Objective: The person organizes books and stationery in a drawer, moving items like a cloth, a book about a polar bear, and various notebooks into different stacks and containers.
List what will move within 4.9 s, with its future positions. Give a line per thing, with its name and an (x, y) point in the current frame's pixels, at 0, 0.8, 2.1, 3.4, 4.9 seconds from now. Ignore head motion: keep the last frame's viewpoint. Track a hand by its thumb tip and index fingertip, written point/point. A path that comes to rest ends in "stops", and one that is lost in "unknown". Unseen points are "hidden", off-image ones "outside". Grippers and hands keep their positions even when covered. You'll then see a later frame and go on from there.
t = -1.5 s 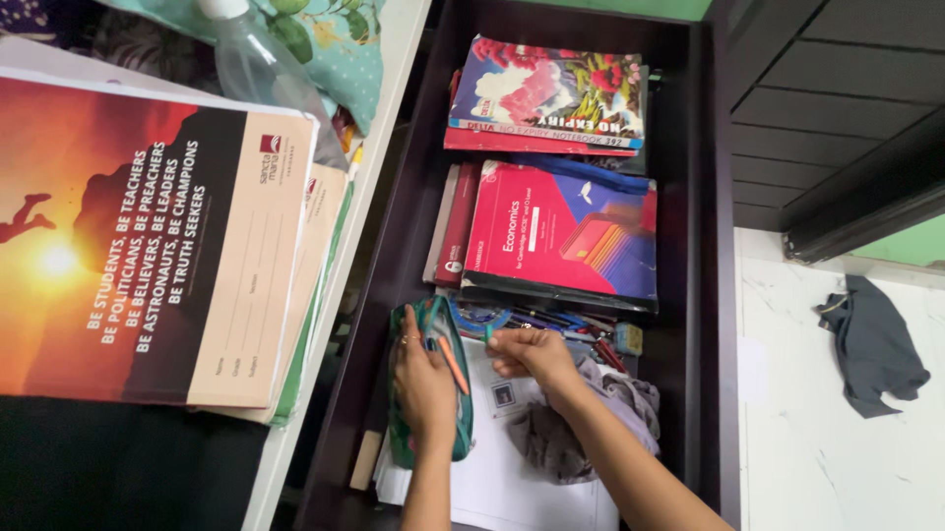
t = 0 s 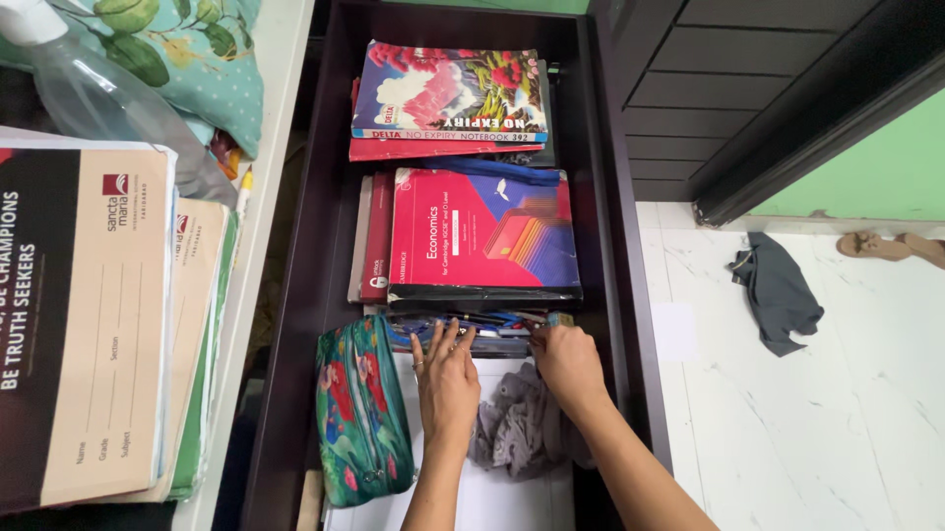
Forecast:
clear plastic ruler: (495, 344) (495, 344) (452, 339) (425, 406) (425, 406)
left hand: (465, 349)/(470, 328) (434, 374)/(428, 343) (383, 374)/(381, 345) (402, 376)/(395, 345) (363, 393)/(351, 345)
right hand: (535, 345)/(534, 332) (493, 344)/(500, 335) (507, 339)/(512, 329) (470, 328)/(468, 323) (407, 363)/(404, 361)

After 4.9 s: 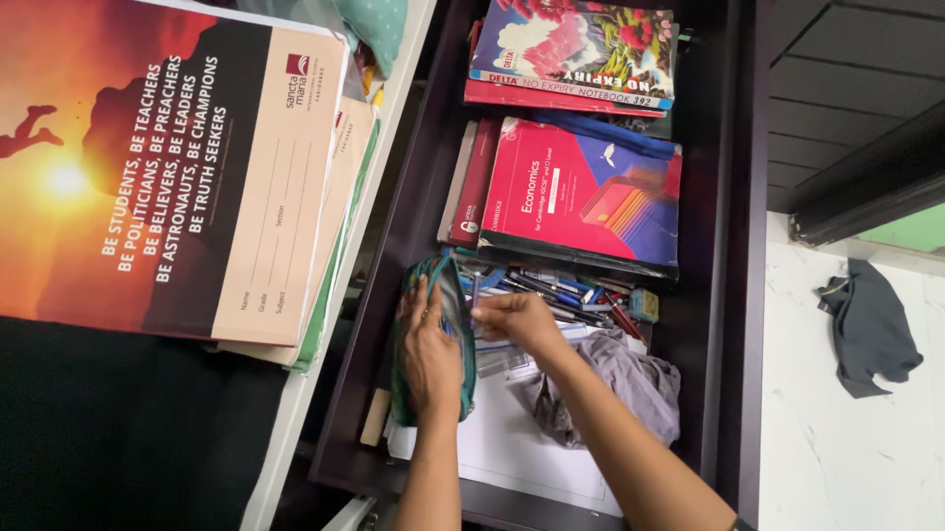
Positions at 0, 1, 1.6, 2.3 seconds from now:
blue pen: (475, 299) (444, 334) hidden hidden
left hand: (437, 329)/(434, 281) (426, 311)/(430, 282) (501, 332)/(506, 297) (502, 335)/(505, 290)
right hand: (478, 311)/(474, 308) (456, 322)/(450, 306) (547, 299)/(549, 284) (546, 305)/(551, 291)

